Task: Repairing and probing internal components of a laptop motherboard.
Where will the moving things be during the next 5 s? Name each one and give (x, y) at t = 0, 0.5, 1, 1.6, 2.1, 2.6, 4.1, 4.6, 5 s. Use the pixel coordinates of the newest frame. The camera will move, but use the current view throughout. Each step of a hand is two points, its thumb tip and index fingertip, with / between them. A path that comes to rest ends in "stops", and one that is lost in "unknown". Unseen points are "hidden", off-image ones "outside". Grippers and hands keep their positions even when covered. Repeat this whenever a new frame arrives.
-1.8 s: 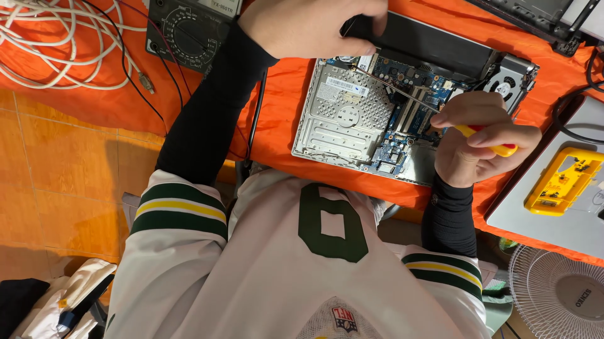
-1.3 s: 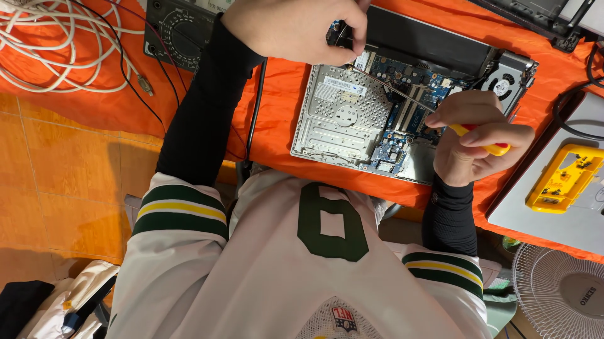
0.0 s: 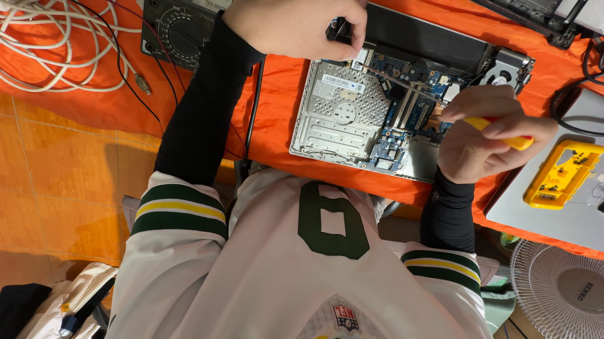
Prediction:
yellow and red screwdriver: (477, 121) (464, 109) (461, 110) (454, 108) (419, 79) (422, 42) (384, 59) (388, 62) (393, 63)
left hand: (357, 55)/(350, 46) (353, 53)/(355, 42) (354, 54)/(358, 44) (352, 51)/(354, 42) (353, 56)/(351, 42) (349, 55)/(347, 39) (344, 41)/(335, 25) (341, 37)/(331, 13) (342, 41)/(334, 15)
right hand: (497, 151)/(498, 123) (487, 132)/(488, 111) (486, 131)/(485, 111) (475, 132)/(480, 110) (405, 92)/(420, 66) (420, 54)/(427, 18) (369, 67)/(385, 40) (386, 63)/(390, 51) (390, 67)/(394, 55)

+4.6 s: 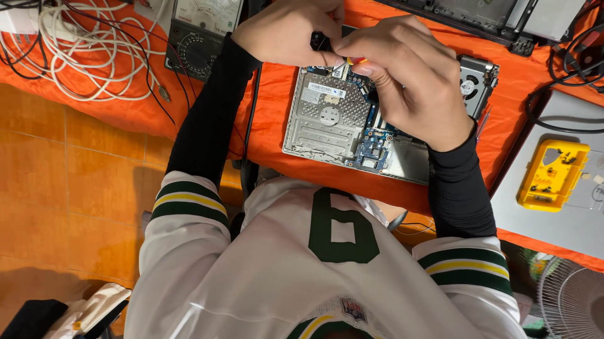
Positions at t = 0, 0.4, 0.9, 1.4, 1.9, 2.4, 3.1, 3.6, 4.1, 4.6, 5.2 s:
yellow and red screwdriver: (356, 61) (359, 62) (360, 63) (362, 49) (363, 52) (374, 50) (394, 29) (396, 28) (396, 27) (395, 30) (390, 35)
right hand: (355, 63)/(354, 52) (359, 66)/(358, 55) (341, 83)/(359, 53) (351, 65)/(364, 35) (351, 67)/(367, 40) (370, 52)/(385, 41) (400, 33)/(404, 26) (402, 30)/(407, 23) (405, 28)/(407, 30) (403, 33)/(409, 32) (400, 38)/(401, 31)

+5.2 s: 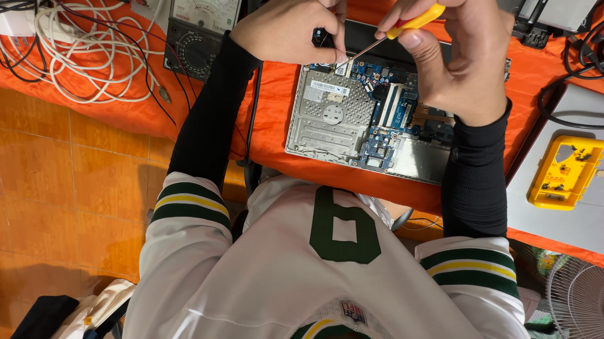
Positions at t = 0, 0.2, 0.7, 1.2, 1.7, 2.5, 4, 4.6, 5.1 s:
yellow and red screwdriver: (399, 29) (392, 33) (374, 48) (366, 58) (361, 70) hidden (365, 70) (373, 73) hidden
right hand: (410, 32)/(412, 25) (396, 37)/(408, 21) (358, 67)/(368, 26) (346, 75)/(362, 43) (361, 71)/(355, 57) (376, 84)/(360, 62) (353, 86)/(359, 62) (371, 79)/(365, 52) (365, 90)/(355, 67)

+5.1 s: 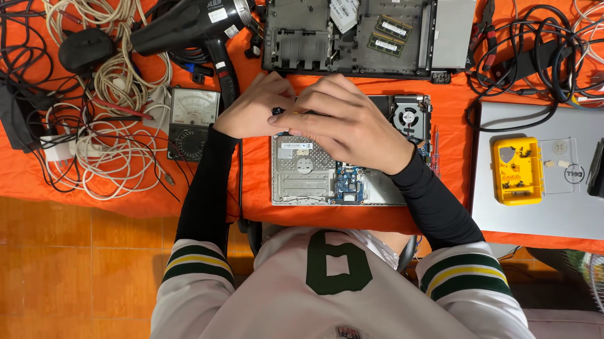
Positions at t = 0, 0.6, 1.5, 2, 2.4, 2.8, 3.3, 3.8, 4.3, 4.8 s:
left hand: (296, 128)/(293, 117) (295, 127)/(291, 116) (293, 129)/(294, 115) (293, 126)/(291, 113) (293, 128)/(293, 113) (292, 130)/(293, 114) (292, 128)/(293, 114) (294, 127)/(293, 112) (299, 119)/(278, 107) (295, 119)/(285, 108)
right hand: (297, 136)/(279, 122) (298, 138)/(281, 121) (294, 140)/(276, 124) (294, 138)/(276, 123) (292, 140)/(276, 124) (293, 142)/(275, 125) (292, 142)/(273, 124) (293, 138)/(276, 118) (284, 131)/(276, 115) (292, 118)/(278, 103)

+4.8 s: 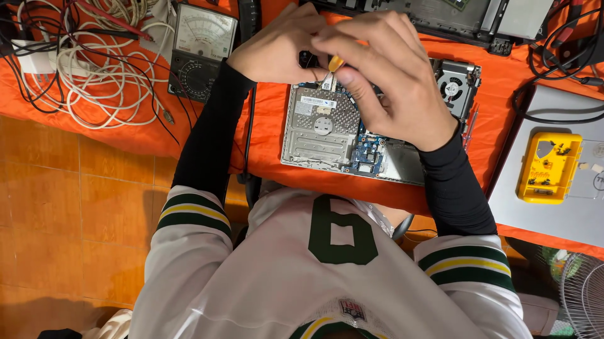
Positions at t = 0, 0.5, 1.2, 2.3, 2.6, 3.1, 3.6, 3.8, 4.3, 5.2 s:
left hand: (325, 77)/(316, 61) (326, 73)/(318, 51) (325, 76)/(323, 55) outside outside outside outside outside outside outside
right hand: (341, 69)/(329, 46) (331, 81)/(327, 47) (343, 80)/(325, 50) (330, 84)/(320, 54) (331, 85)/(321, 55) (330, 88)/(320, 54) (328, 86)/(316, 53) (328, 86)/(317, 52) (324, 86)/(312, 53) (325, 88)/(320, 59)

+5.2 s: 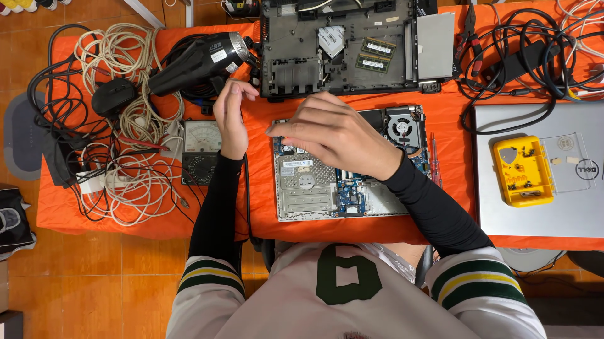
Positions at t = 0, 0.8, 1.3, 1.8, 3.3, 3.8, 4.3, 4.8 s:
yellow and red screwdriver: hidden (344, 88) hidden hidden (597, 181) (599, 184) outside outside
left hand: (233, 87)/(254, 96) (244, 82)/(252, 88) (333, 135)/(338, 113) (343, 137)/(345, 116) (346, 132)/(348, 109) (344, 131)/(346, 109) (341, 133)/(345, 110) (331, 137)/(336, 116)
right hand: (285, 148)/(273, 130) (329, 118)/(326, 77) (559, 117)/(563, 111) unknown

